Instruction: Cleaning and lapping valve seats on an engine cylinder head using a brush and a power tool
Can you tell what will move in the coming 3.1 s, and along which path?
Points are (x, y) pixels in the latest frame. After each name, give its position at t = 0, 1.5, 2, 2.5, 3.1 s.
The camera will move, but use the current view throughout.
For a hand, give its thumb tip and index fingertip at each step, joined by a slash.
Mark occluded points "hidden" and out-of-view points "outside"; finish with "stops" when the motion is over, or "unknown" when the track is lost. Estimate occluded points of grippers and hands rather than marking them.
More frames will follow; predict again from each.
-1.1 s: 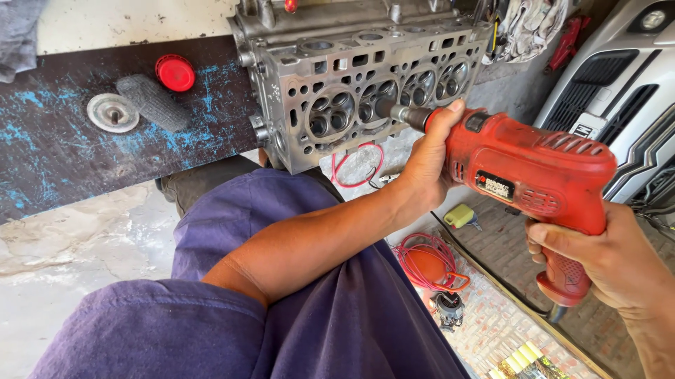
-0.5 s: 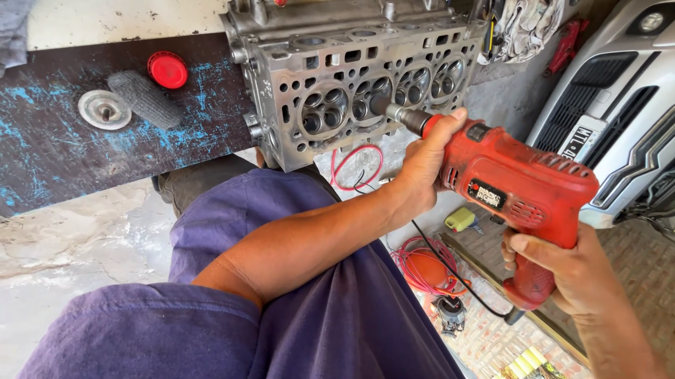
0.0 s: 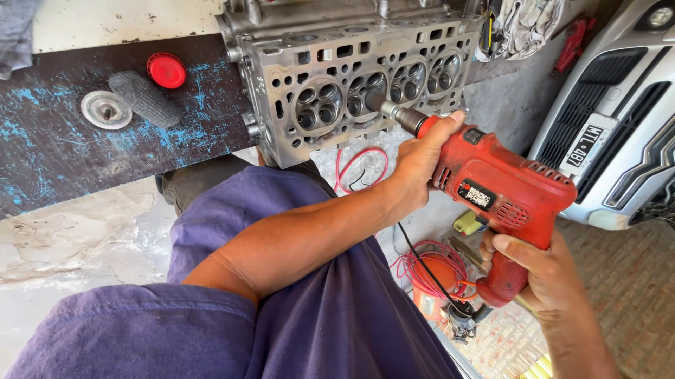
red electric drill with brush attachment: (494, 184) (460, 216) (497, 191) (519, 177) (523, 193)
left hand: (461, 116)/(455, 136) (457, 148)/(442, 160) (494, 128)/(483, 141) (504, 116)/(492, 134) (536, 134)/(527, 145)
right hand: (498, 241)/(494, 225) (445, 265)/(444, 258) (481, 241)/(480, 240) (508, 226)/(505, 218) (499, 232)/(496, 216)

